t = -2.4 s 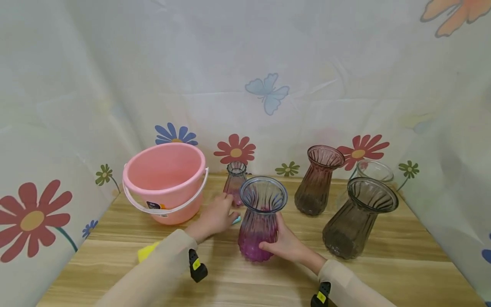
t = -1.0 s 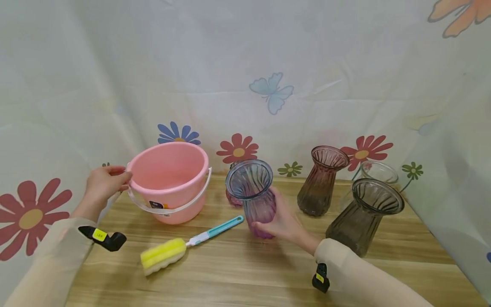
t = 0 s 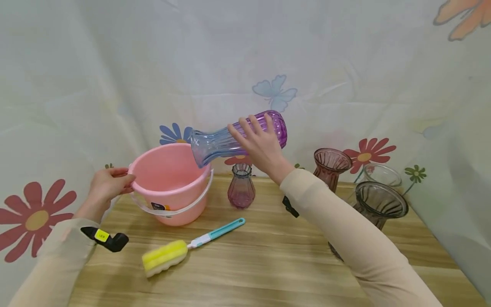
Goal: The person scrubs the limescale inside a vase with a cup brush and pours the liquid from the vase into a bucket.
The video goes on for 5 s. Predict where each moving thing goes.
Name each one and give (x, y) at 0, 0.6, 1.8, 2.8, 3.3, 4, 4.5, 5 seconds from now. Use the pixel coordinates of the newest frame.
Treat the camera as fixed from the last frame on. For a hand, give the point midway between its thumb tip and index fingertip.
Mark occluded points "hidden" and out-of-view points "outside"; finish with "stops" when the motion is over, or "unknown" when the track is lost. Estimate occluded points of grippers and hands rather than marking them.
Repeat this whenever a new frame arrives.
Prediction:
large blue and purple glass vase: (238, 139) (233, 138) (269, 170) (279, 183) (280, 178) stops
left hand: (139, 171) (139, 172) (259, 181) (273, 191) (272, 184) (273, 182) (272, 189) (288, 211)
right hand: (237, 143) (227, 146) (270, 171) (281, 184) (281, 177) (283, 175) (295, 188) (316, 225)

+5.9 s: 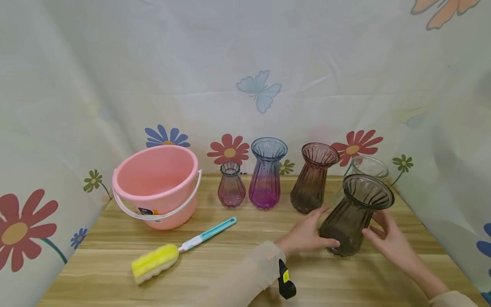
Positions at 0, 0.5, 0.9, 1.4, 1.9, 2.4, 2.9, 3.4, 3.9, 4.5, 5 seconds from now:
yellow sponge cup brush with teal handle: (185, 247) (185, 247) (185, 247) (185, 247) (185, 247) (185, 247) (185, 247) (154, 255) (152, 254) (182, 224) (196, 165)
smoky gray ribbed glass vase: (352, 217) (354, 217) (343, 217) (288, 217) (257, 226) stops
left hand: (336, 220) (341, 222) (329, 223) (283, 222) (256, 232) (254, 234) (241, 227) (238, 218) (238, 214) (230, 179) (209, 111)
right hand: (368, 211) (356, 209) (343, 208) (292, 209) (262, 216) (260, 217) (264, 222) (265, 225) stops

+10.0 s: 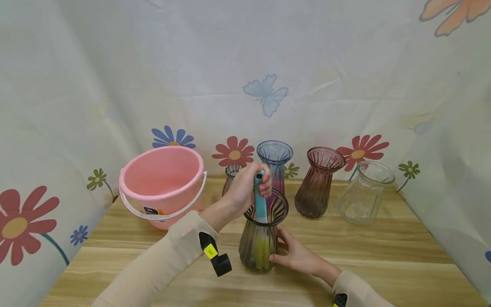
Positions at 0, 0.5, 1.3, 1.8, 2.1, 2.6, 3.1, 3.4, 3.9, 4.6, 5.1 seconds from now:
yellow sponge cup brush with teal handle: (262, 221) (261, 215) (263, 219) (263, 221) (262, 209) (259, 199) (265, 224) (265, 224) (260, 197) (264, 224) (264, 223)
left hand: (267, 174) (266, 162) (270, 168) (270, 172) (264, 155) (260, 146) (274, 179) (274, 176) (264, 142) (272, 178) (271, 173)

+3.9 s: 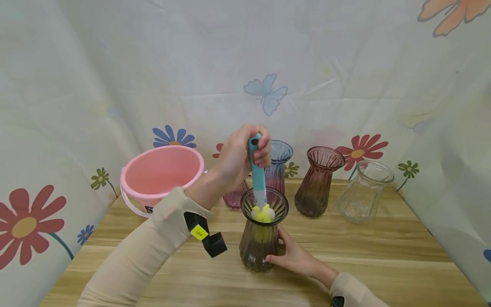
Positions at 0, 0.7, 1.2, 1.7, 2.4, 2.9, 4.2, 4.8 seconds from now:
yellow sponge cup brush with teal handle: (260, 195) (264, 222) (263, 221) (260, 198) (264, 221) (263, 216) (265, 222) (263, 198)
left hand: (263, 141) (272, 177) (271, 172) (261, 143) (270, 174) (267, 165) (272, 174) (271, 144)

